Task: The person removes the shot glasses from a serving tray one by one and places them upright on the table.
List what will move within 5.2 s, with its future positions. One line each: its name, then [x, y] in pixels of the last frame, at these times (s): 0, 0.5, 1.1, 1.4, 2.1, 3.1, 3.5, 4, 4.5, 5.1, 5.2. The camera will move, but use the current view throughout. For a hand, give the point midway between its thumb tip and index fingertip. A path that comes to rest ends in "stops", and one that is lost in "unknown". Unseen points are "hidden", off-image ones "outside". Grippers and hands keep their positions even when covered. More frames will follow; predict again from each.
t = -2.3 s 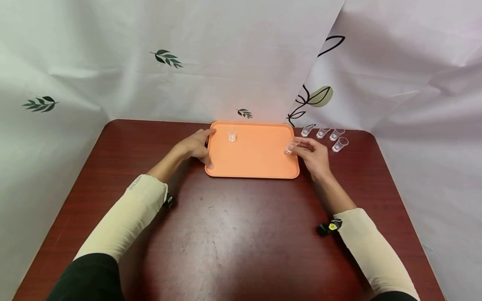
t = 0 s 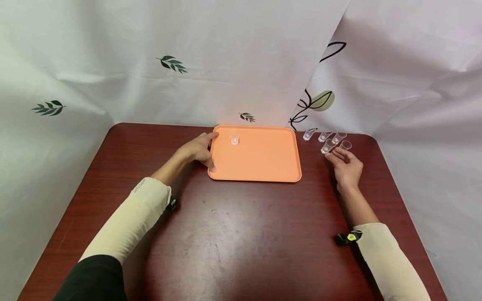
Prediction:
clear shot glass: [235, 140] [235, 140] [235, 140] [235, 140] [235, 140] [235, 138] [234, 138] [237, 146] [245, 150] [260, 150] [263, 150]
right hand: [329, 150] [319, 152] [286, 145] [272, 143] [247, 141] [231, 135] [229, 137] [232, 142] [241, 146] [257, 146] [261, 146]

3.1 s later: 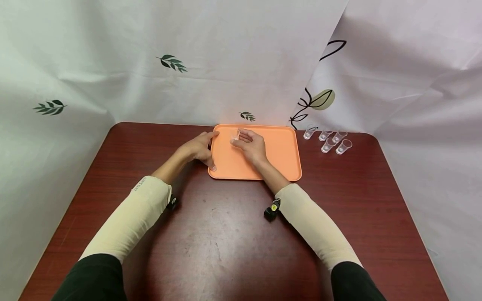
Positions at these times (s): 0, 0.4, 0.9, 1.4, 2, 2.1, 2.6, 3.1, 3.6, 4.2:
clear shot glass: [235, 137] [235, 138] [237, 145] [246, 149] [261, 150] [263, 150] [287, 145] [306, 144] [311, 145] [312, 144]
right hand: [231, 134] [229, 136] [232, 142] [241, 146] [258, 146] [261, 145] [286, 140] [305, 139] [311, 139] [313, 142]

